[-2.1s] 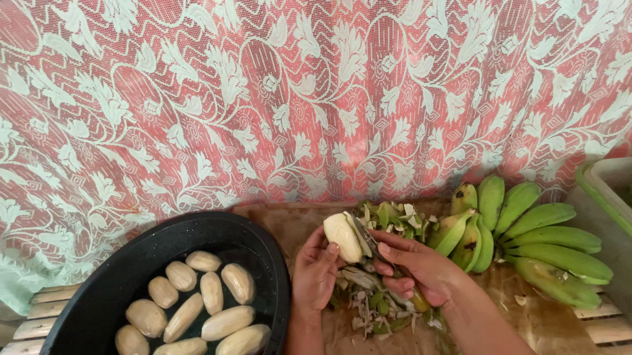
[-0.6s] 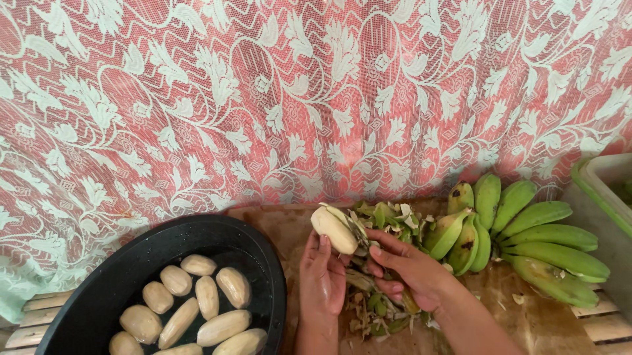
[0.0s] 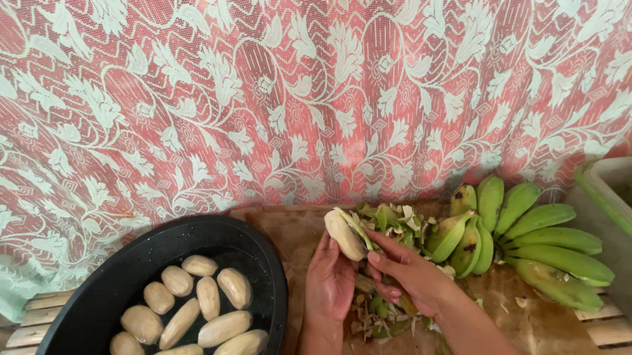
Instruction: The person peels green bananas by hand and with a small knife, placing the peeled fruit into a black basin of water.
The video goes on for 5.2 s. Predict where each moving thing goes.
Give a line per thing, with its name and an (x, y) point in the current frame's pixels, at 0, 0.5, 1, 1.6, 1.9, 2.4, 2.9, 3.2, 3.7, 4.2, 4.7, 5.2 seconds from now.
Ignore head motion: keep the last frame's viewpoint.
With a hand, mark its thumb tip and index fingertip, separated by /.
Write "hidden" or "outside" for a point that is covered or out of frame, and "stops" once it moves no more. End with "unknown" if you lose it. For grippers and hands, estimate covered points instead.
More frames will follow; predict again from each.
small knife: (373, 250) (360, 247) (375, 241) (359, 250) (357, 260) (361, 254) (363, 252) (366, 246) (362, 254) (371, 246) (361, 251) (371, 246)
pale peeled banana: (345, 235) (341, 233) (349, 240) (339, 233) (332, 231) (333, 235) (340, 237) (343, 238) (344, 239) (349, 240) (340, 234) (346, 236)
left hand: (332, 241)/(338, 220) (347, 242)/(332, 222) (348, 247)/(339, 222) (338, 246)/(331, 220) (322, 238)/(325, 218) (325, 239)/(328, 219) (337, 245)/(333, 220) (337, 246)/(332, 222) (339, 247)/(336, 222) (343, 247)/(339, 220) (338, 246)/(329, 219) (341, 245)/(340, 218)
right hand: (371, 258)/(360, 232) (363, 258)/(359, 234) (383, 248)/(373, 249) (356, 263)/(350, 220) (353, 274)/(352, 228) (367, 260)/(353, 234) (363, 263)/(353, 235) (377, 255)/(361, 238) (366, 268)/(354, 233) (379, 253)/(365, 236) (365, 265)/(356, 233) (382, 256)/(367, 237)

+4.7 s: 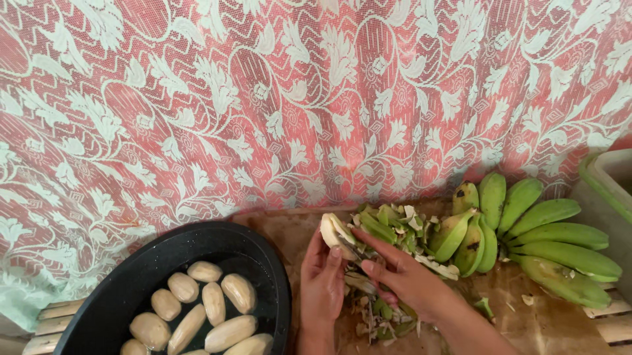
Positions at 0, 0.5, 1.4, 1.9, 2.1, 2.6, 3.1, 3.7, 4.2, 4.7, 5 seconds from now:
small knife: (359, 251) (370, 247) (351, 260) (359, 252) (359, 254) (385, 230) (359, 247) (401, 212) (355, 257) (364, 249) (366, 245)
left hand: (337, 248)/(328, 221) (339, 246)/(338, 220) (315, 244)/(319, 223) (321, 242)/(321, 221) (331, 239)/(324, 219) (336, 244)/(327, 224) (347, 244)/(337, 225) (333, 246)/(328, 224) (323, 242)/(321, 221) (328, 241)/(326, 221) (341, 244)/(338, 221)
right hand: (363, 265)/(355, 234) (380, 257)/(366, 238) (352, 274)/(348, 229) (365, 259)/(353, 237) (362, 265)/(351, 233) (388, 233)/(382, 223) (361, 260)/(356, 230) (410, 225)/(404, 207) (356, 272)/(352, 230) (369, 254)/(355, 230) (369, 256)/(360, 229)

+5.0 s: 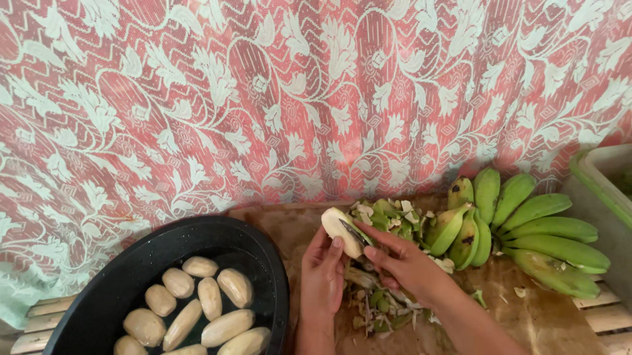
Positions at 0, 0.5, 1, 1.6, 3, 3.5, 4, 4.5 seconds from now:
small knife: (363, 242) (364, 236) (369, 232) (380, 229) (374, 241) (371, 241) (375, 245) (375, 239)
pale peeled banana: (343, 233) (342, 240) (352, 242) (342, 245) (353, 257) (347, 255) (347, 253) (343, 242)
left hand: (339, 240)/(335, 218) (330, 240)/(335, 219) (341, 245)/(342, 223) (328, 246)/(340, 223) (339, 239)/(355, 238) (330, 238)/(349, 235) (323, 236)/(350, 236) (345, 240)/(344, 225)
right hand: (367, 252)/(357, 225) (362, 251)/(366, 205) (376, 245)/(364, 218) (388, 239)/(375, 215) (372, 255)/(367, 217) (373, 258)/(369, 218) (373, 258)/(372, 210) (376, 253)/(369, 216)

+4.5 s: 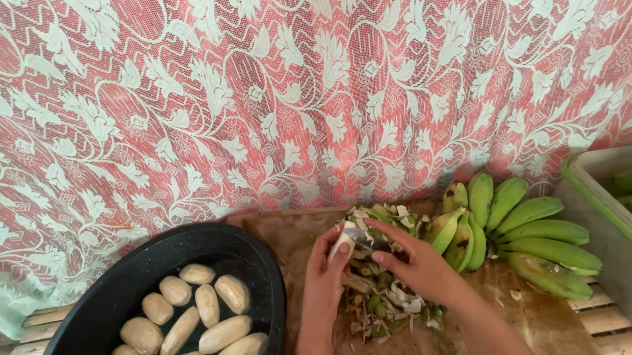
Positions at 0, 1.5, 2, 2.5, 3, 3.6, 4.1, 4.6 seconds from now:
small knife: (373, 242) (371, 240) (377, 234) (358, 252) (358, 260) (371, 243) (360, 265) (382, 225)
pale peeled banana: (343, 246) (346, 245) (351, 246) (322, 234) (338, 236) (345, 244) (347, 239) (353, 248)
left hand: (344, 244)/(343, 229) (351, 258)/(346, 225) (358, 256)/(349, 229) (307, 241)/(321, 221) (323, 244)/(333, 231) (329, 246)/(338, 232) (332, 243)/(342, 226) (337, 247)/(347, 231)
right hand: (374, 256)/(367, 219) (374, 254)/(365, 221) (385, 244)/(371, 227) (360, 268)/(351, 229) (360, 277)/(353, 230) (369, 256)/(368, 208) (367, 283)/(360, 231) (381, 241)/(390, 200)

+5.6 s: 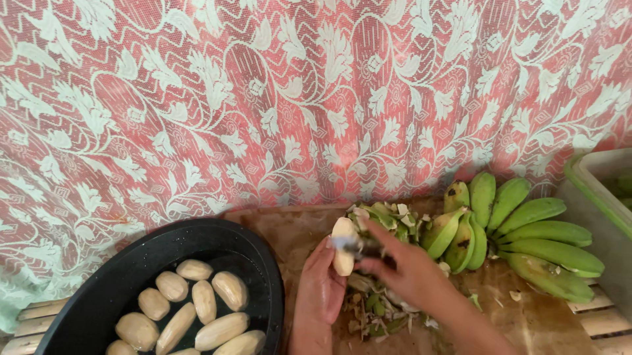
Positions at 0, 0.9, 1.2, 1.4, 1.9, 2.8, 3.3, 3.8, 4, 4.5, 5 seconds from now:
small knife: (361, 248) (363, 257) (382, 227) (368, 242) (375, 235) (357, 247) (373, 228) (378, 227) (430, 205) (491, 179) (457, 198)
pale peeled banana: (344, 247) (335, 245) (347, 251) (336, 245) (341, 245) (335, 237) (329, 237) (259, 257) (231, 265) stops
single green banana: (442, 234) (442, 234) (442, 234) (442, 234) (442, 234) (442, 234) (442, 234) (442, 234) (438, 229) (425, 215) (410, 198)
small cluster of green bananas: (468, 245) (468, 245) (468, 245) (468, 245) (468, 245) (468, 245) (468, 245) (468, 245) (468, 245) (473, 251) (445, 210)
left hand: (327, 245)/(339, 231) (317, 242)/(332, 224) (331, 243)/(349, 227) (316, 236)/(339, 227) (321, 240)/(340, 227) (323, 242)/(334, 229) (329, 245)/(303, 220) (263, 251)/(227, 225) (395, 235)/(398, 216) (447, 236)/(445, 217) (424, 209)/(399, 185)
right hand: (363, 267)/(366, 216) (365, 274)/(362, 220) (380, 240)/(395, 195) (372, 261)/(375, 211) (376, 250)/(388, 201) (354, 261)/(355, 225) (375, 242)/(366, 224) (381, 243)/(390, 208) (428, 210)/(424, 200) (488, 191)/(492, 183) (429, 219)/(447, 195)

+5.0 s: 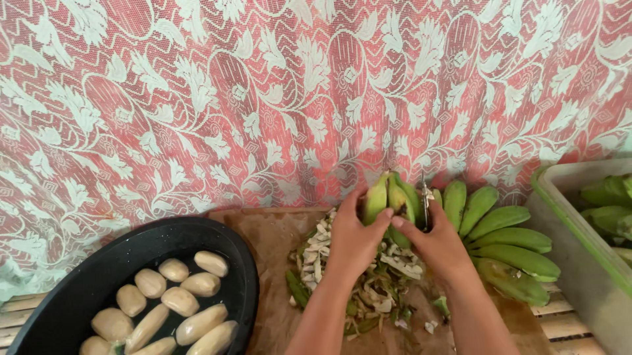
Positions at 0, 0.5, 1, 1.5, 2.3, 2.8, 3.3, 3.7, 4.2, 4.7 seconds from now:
small knife: (426, 202) (440, 211) (334, 249) (340, 242) (365, 236) (374, 231) (371, 222) (321, 256) (330, 245) (341, 237)
single green banana: (376, 199) (303, 219) (318, 241) (324, 243) (342, 250) (297, 236) (311, 233) (314, 235) stops
small cluster of green bananas: (403, 209) (431, 234) (412, 258) stops
left hand: (389, 209)/(370, 188) (291, 219)/(299, 215) (315, 244)/(317, 233) (328, 254)/(323, 239) (356, 264)/(340, 234) (285, 233)/(298, 221) (308, 237)/(309, 232) (302, 236)/(320, 236) (310, 243)/(324, 240) (313, 236)/(324, 240)
right hand: (398, 220)/(418, 200) (423, 235)/(439, 214) (339, 260)/(341, 232) (343, 250)/(341, 246) (376, 231)/(373, 246) (378, 231)/(384, 244) (369, 231)/(386, 214) (324, 271)/(337, 221) (328, 258)/(335, 223) (342, 250)/(342, 233)

